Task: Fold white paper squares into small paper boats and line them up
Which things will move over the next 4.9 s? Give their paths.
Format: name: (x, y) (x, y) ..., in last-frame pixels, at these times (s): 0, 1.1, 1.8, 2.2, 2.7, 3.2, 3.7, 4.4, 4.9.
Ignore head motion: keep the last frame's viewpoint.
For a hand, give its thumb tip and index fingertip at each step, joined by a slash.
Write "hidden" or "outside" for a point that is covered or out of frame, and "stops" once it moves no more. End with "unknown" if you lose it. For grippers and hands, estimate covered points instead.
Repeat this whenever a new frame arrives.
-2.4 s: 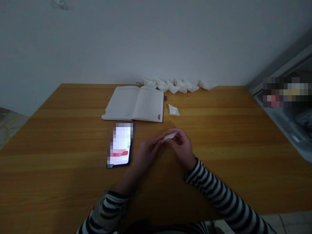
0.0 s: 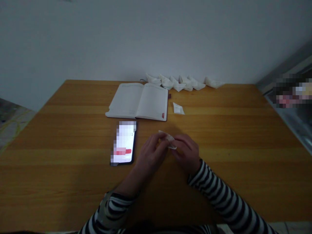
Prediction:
white paper boat: (169, 140) (169, 142) (168, 146) (169, 148) (171, 150) (171, 148) (169, 145) stops
left hand: (166, 147)/(170, 144) (164, 138)/(169, 139) (169, 140)/(166, 147) (171, 141)/(168, 148) (172, 146)/(168, 150) (170, 142)/(169, 152) (170, 140)/(168, 153) (170, 142)/(170, 146) (165, 140)/(166, 148)
right hand: (172, 146)/(169, 144) (172, 146)/(166, 139) (169, 145)/(169, 148) (168, 148)/(168, 148) (172, 145)/(172, 154) (171, 144)/(170, 151) (169, 144)/(169, 150) (171, 140)/(170, 143) (170, 141)/(168, 145)

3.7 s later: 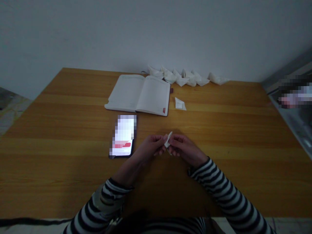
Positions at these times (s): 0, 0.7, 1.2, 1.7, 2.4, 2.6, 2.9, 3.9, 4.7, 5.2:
white paper boat: (168, 140) (170, 138) (169, 139) (169, 139) (169, 138) (170, 137) (170, 138) (170, 139) (174, 129) (189, 97)
left hand: (170, 136)/(167, 148) (170, 137)/(170, 142) (165, 136)/(165, 143) (165, 135)/(165, 144) (166, 134)/(166, 143) (168, 134)/(166, 136) (173, 139)/(173, 133) (171, 142)/(172, 140) (169, 137)/(169, 127) (164, 134)/(164, 128)
right hand: (168, 140)/(169, 145) (171, 135)/(170, 139) (170, 136)/(168, 140) (171, 136)/(168, 141) (171, 136)/(169, 142) (172, 135)/(169, 141) (172, 135)/(169, 141) (171, 135)/(170, 144) (177, 126)/(176, 135) (189, 97)/(194, 105)

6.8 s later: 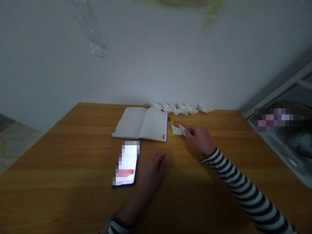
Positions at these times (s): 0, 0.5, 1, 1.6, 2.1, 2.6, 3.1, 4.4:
open notebook: (143, 124) (143, 124) (143, 124) (143, 124) (142, 125) (136, 115) (161, 162) (172, 178)
left hand: (164, 160)/(166, 157) (168, 166)/(170, 169) (169, 165)/(171, 168) (143, 172)/(126, 155) (130, 173)/(120, 156) (129, 172)/(116, 155) (140, 177)/(126, 161) (173, 200)/(185, 184)
right hand: (185, 130)/(186, 134) (170, 161)/(167, 162) (170, 161)/(165, 161) (153, 153)/(152, 153) (147, 136)/(142, 128) (140, 116)/(137, 112) (186, 162)/(168, 150) (188, 128)/(186, 128)

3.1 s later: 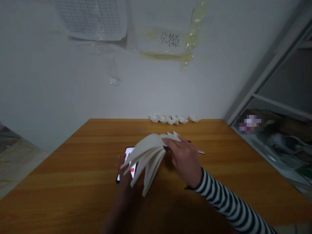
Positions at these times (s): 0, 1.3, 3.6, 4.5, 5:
white paper boat: (176, 135) (178, 135) hidden (169, 124) (170, 124)
white paper boat: (170, 135) (170, 135) (163, 126) stops
open notebook: (158, 153) (170, 177) (172, 173) stops
left hand: (142, 173)/(132, 158) (172, 197)/(180, 179) (164, 130)/(164, 130) (164, 129)/(163, 127) (184, 172)/(181, 154)
right hand: (175, 148)/(162, 141) (180, 133)/(179, 133) unknown

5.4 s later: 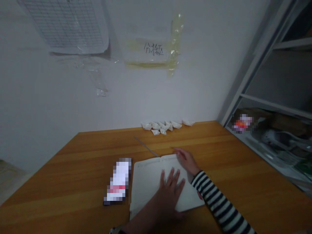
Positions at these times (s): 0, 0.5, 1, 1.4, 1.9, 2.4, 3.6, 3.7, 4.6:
open notebook: (165, 184) (156, 170) stops
left hand: (187, 219)/(185, 180) (164, 195)/(175, 173) (163, 165)/(165, 164) (163, 165)/(163, 168) (160, 163)/(162, 169) (159, 162)/(161, 170) (142, 160)/(139, 151) (133, 166)/(133, 157) (154, 174)/(147, 164)
right hand: (178, 153)/(174, 149) (175, 154)/(175, 146) (169, 168)/(168, 151) (163, 179)/(167, 152) (164, 176)/(167, 152) (163, 178)/(165, 155) (169, 160)/(166, 153) (174, 156)/(172, 149) (186, 146)/(183, 144)

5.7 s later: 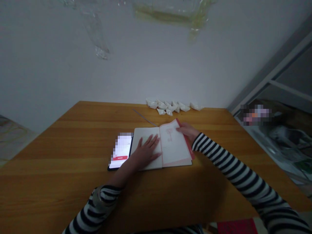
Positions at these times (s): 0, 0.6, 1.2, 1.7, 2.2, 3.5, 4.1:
open notebook: (161, 147) (172, 139) (168, 142) (168, 142) (171, 138) (169, 143) (169, 143)
left hand: (159, 153)/(160, 139) (172, 144)/(171, 135) (163, 141)/(164, 132) (164, 140)/(165, 130) (163, 140)/(168, 135) (163, 135)/(163, 126) (162, 136)/(161, 126)
right hand: (175, 130)/(173, 131) (181, 116)/(179, 118) (165, 139)/(163, 133) (163, 132)/(161, 128) (188, 123)/(191, 129) (181, 132)/(187, 142) (184, 137)/(188, 146)

